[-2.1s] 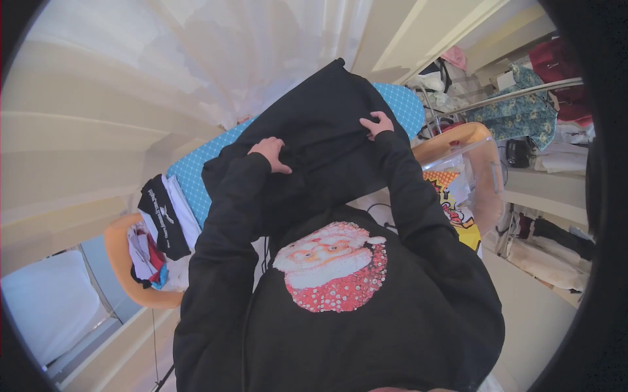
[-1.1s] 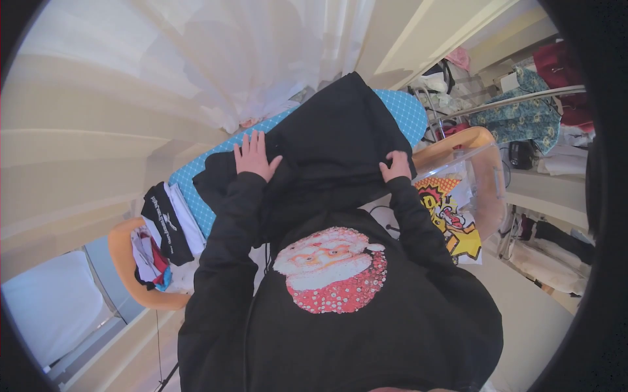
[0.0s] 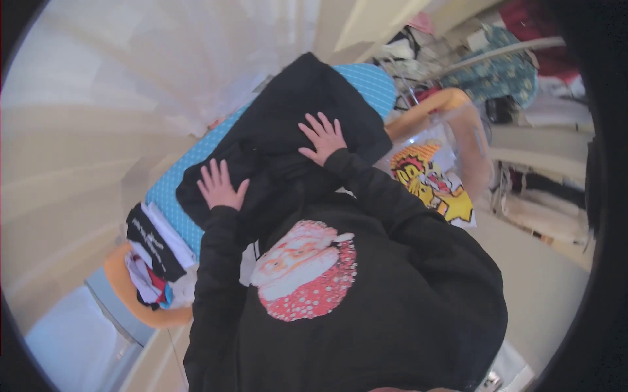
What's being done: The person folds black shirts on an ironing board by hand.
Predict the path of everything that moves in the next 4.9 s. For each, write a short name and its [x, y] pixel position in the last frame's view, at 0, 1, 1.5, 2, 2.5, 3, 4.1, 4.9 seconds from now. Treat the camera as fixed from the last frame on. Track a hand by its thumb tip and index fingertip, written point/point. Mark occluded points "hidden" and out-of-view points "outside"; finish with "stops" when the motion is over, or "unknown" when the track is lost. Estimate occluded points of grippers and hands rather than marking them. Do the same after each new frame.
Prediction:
black garment: [285, 147] [292, 148] [282, 154] [315, 131] [345, 120] [337, 121] [325, 127] [249, 170]
left hand: [246, 180]/[224, 161] [254, 182]/[233, 167] [208, 216]/[202, 210] [285, 163]/[268, 137] [346, 152]/[344, 128] [232, 156]/[211, 152] [288, 120]/[278, 122] [189, 186]/[191, 186]
right hand: [309, 144]/[310, 122] [385, 138]/[398, 132] [259, 192]/[249, 168] [266, 151]/[261, 137] [355, 136]/[353, 131] [355, 155]/[351, 159] [375, 130]/[379, 130] [291, 124]/[305, 129]

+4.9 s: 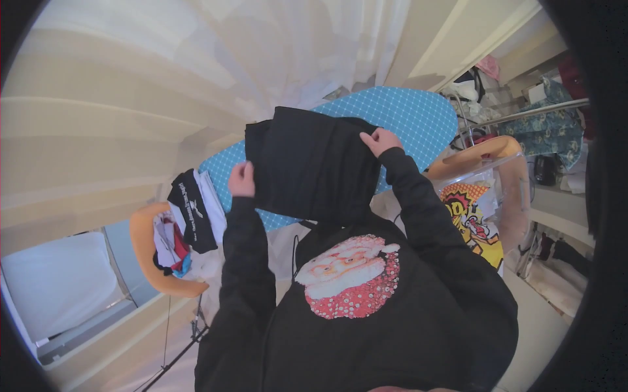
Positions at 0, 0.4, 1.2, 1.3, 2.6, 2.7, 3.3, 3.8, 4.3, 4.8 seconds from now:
black garment: [312, 165] [314, 164] [312, 164] [311, 163] [314, 168] [311, 168] [257, 194] [173, 226] [187, 220] [187, 221]
left hand: [250, 165]/[250, 167] [275, 105]/[275, 116] [260, 140]/[257, 154] [256, 152]/[255, 163] [262, 164]/[264, 165] [268, 168]/[269, 162] [242, 230]/[231, 218] [197, 252]/[197, 252] [206, 244]/[217, 247] [204, 247]/[212, 247]
right hand: [361, 131]/[373, 139] [359, 125]/[360, 139] [368, 148]/[372, 157] [364, 154]/[366, 167] [363, 182]/[370, 181] [360, 176]/[365, 176] [288, 170]/[295, 144] [160, 189]/[161, 182] [177, 203]/[175, 190] [179, 194]/[181, 177]

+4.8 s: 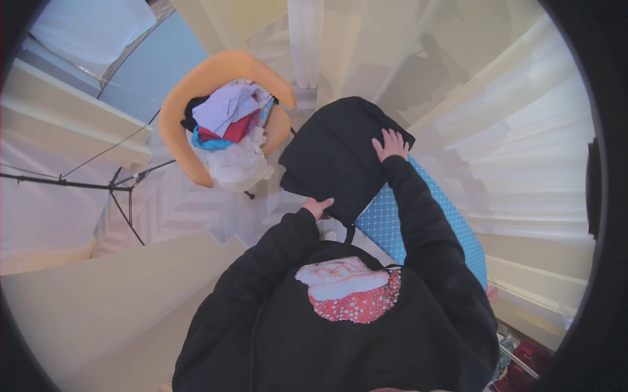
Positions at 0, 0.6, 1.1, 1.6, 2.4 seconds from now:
black garment: [343, 157] [334, 166] [341, 165] [350, 163] [345, 165]
left hand: [333, 196]/[325, 199] [330, 203]/[322, 207] [330, 209]/[318, 219] [343, 145]/[329, 129] [306, 214]/[303, 212]
right hand: [373, 137]/[383, 129] [357, 115]/[367, 111] [342, 163]/[347, 141] [356, 187]/[361, 168] [377, 202]/[382, 188]

